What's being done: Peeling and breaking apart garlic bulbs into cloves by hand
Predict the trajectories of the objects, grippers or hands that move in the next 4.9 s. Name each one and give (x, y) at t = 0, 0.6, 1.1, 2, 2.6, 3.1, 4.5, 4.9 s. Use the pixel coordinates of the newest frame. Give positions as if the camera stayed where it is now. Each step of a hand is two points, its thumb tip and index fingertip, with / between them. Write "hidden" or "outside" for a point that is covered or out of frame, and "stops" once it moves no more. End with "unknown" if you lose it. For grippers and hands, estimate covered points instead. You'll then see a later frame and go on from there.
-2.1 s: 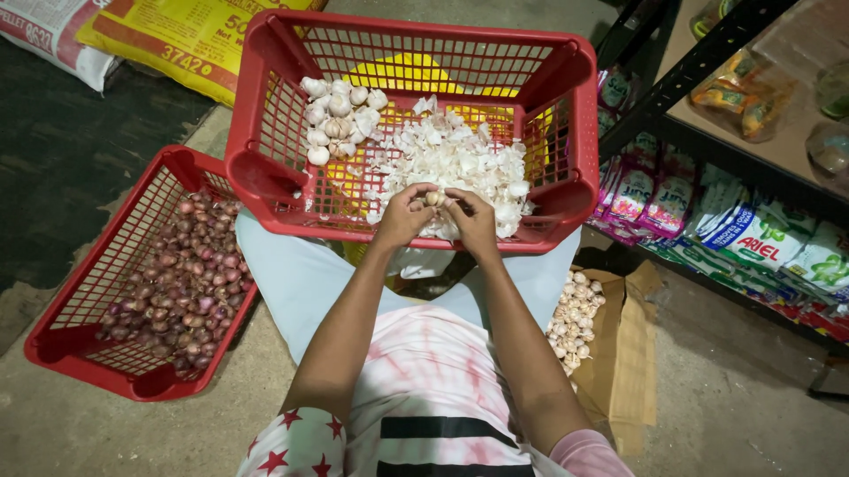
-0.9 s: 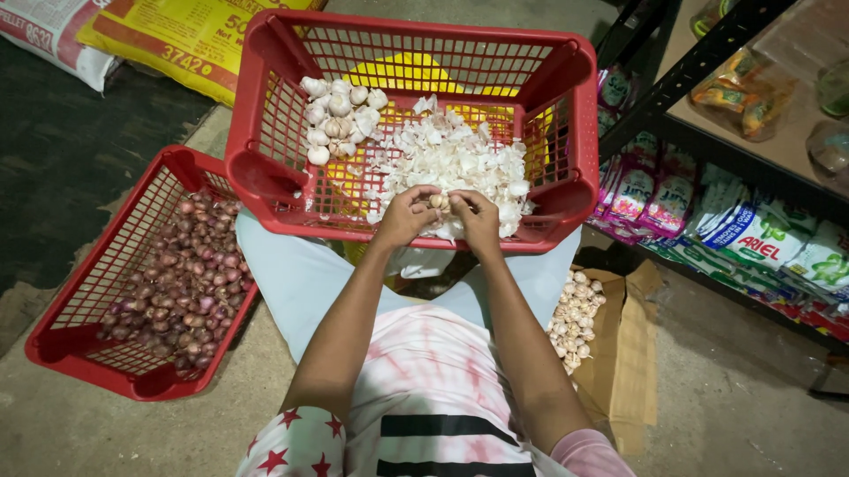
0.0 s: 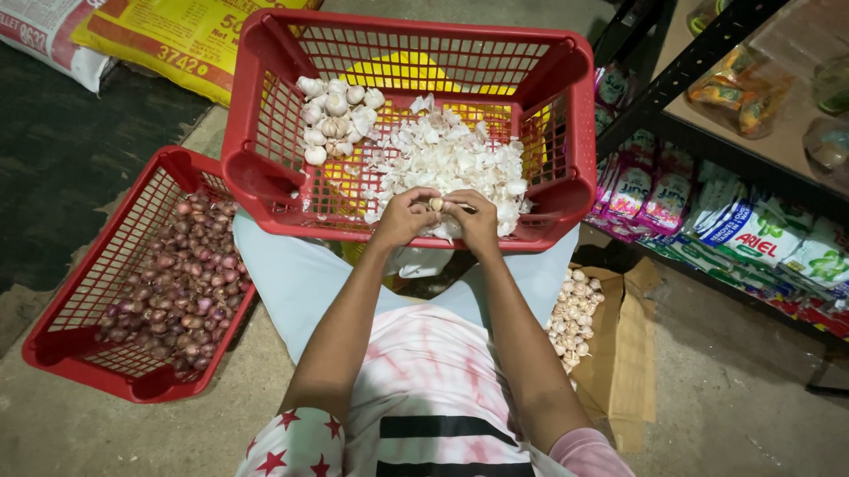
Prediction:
left hand: (438, 219)/(438, 196) (440, 218)/(441, 193) (439, 216)/(436, 193) (436, 203)/(431, 187) (428, 203)/(434, 180) (440, 220)/(439, 193) (434, 212)/(439, 192) (433, 203)/(436, 186)
right hand: (444, 204)/(445, 198) (459, 194)/(452, 197) (451, 199)/(450, 194) (444, 197)/(447, 187) (446, 200)/(447, 189) (448, 208)/(447, 192) (452, 207)/(450, 199) (440, 207)/(446, 185)

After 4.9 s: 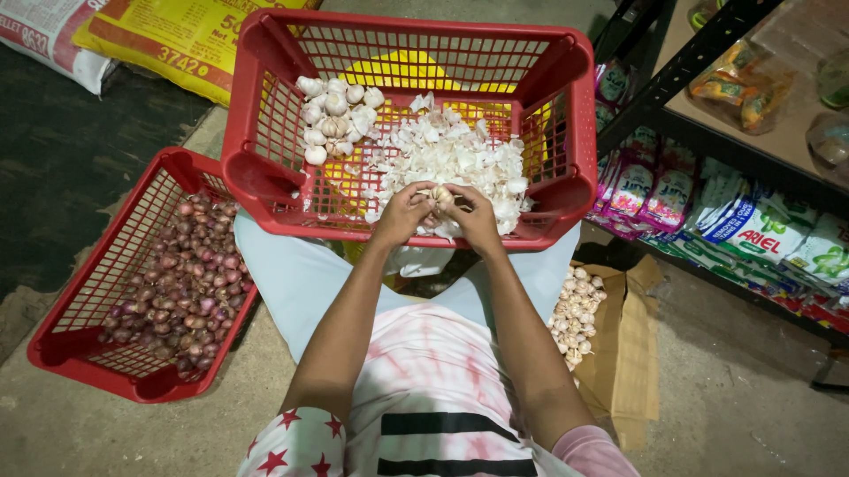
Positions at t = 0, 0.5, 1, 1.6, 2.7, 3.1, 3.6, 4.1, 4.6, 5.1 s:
right hand: (440, 206)/(446, 184) (450, 197)/(445, 184) (447, 198)/(452, 187) (457, 194)/(455, 193) (443, 202)/(447, 190) (450, 199)/(450, 195) (448, 198)/(448, 183) stops

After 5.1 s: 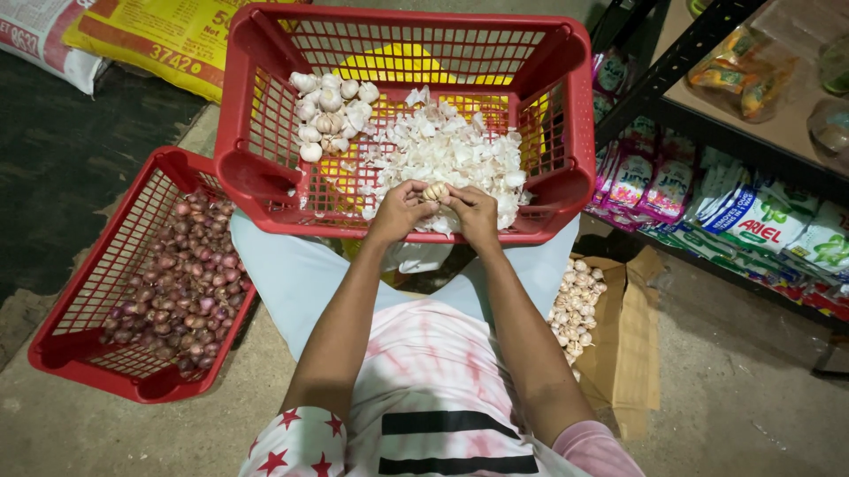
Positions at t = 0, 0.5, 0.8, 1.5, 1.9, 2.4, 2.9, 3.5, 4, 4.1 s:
right hand: (441, 198)/(446, 182) (439, 197)/(444, 179) (444, 196)/(444, 182) (456, 187)/(449, 177) (445, 195)/(448, 186) (460, 188)/(456, 186) (449, 193)/(447, 182) (439, 203)/(443, 190) (449, 191)/(448, 186) (445, 191)/(447, 184)

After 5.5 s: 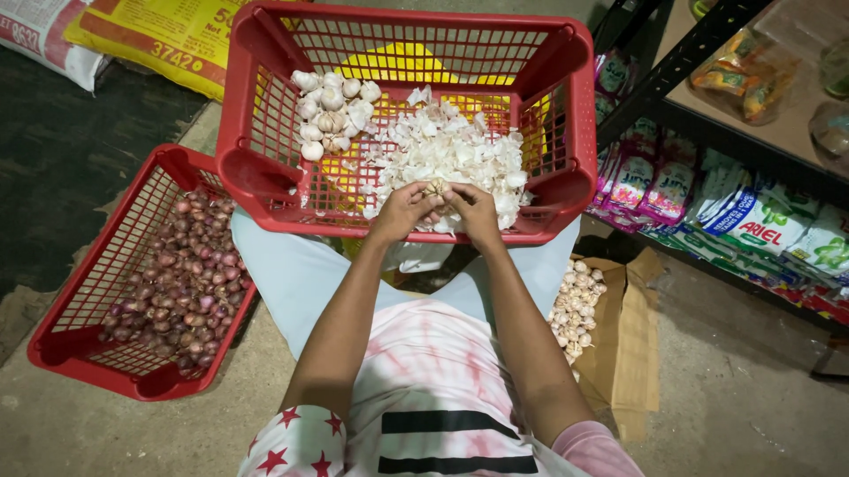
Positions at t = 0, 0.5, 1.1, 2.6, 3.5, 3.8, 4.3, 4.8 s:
left hand: (437, 199)/(440, 186) (436, 197)/(435, 175) (435, 195)/(436, 175) (433, 208)/(434, 178) (436, 212)/(437, 176) (435, 205)/(429, 167) (437, 201)/(434, 183) (432, 200)/(432, 182)

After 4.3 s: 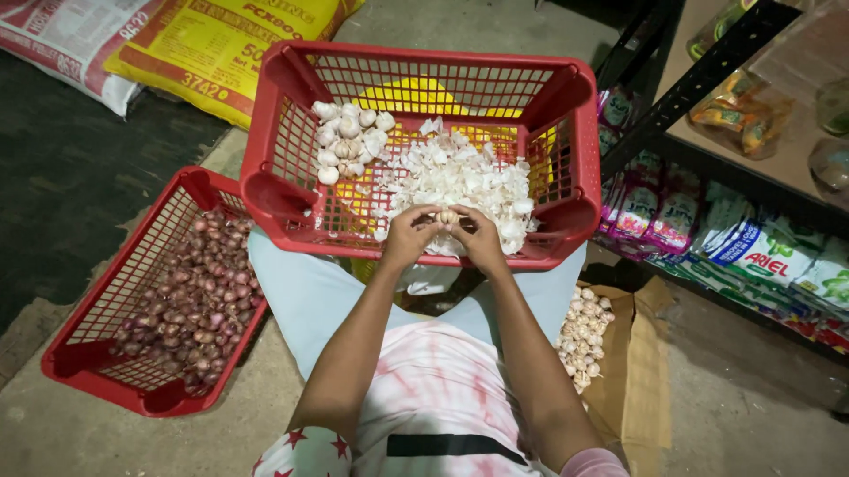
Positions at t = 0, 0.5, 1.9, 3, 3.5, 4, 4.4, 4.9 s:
left hand: (445, 227)/(442, 210) (440, 225)/(440, 208) (442, 230)/(447, 212) (436, 223)/(447, 214) (438, 222)/(447, 212) (437, 221)/(445, 211) (434, 216)/(442, 206) (340, 192)/(333, 163)

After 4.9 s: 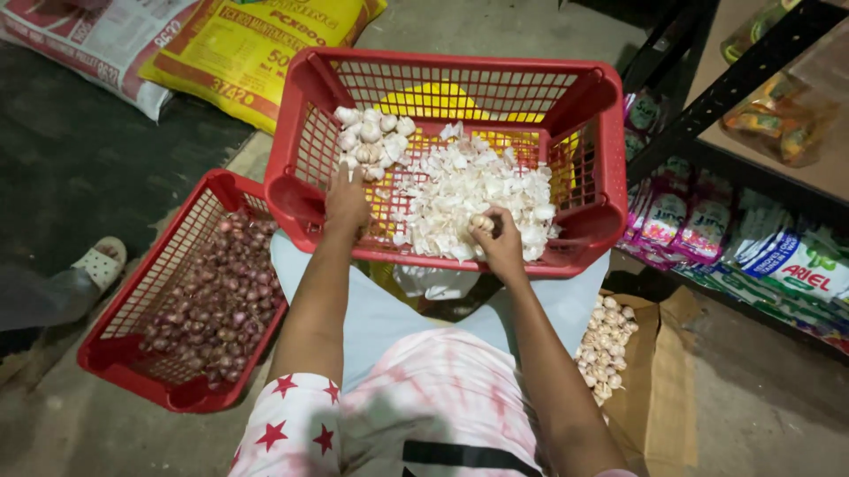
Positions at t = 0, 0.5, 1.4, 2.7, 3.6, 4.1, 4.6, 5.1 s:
white unpeeled garlic bulb: (348, 172) (375, 192) (437, 236) (442, 233) (442, 235) (439, 232) stops
left hand: (362, 196)/(357, 168) (356, 203)/(356, 188) (446, 230)/(437, 232) (449, 230)/(439, 230) (449, 231)/(440, 227) (446, 229)/(436, 224) (444, 231)/(434, 224) (446, 230)/(434, 217)
right hand: (472, 229)/(486, 213) (469, 231)/(482, 214) (480, 228)/(491, 215) (484, 232)/(493, 201) (490, 238)/(501, 209) (628, 389)/(629, 400) (572, 449)/(568, 443) (586, 405)/(588, 406)

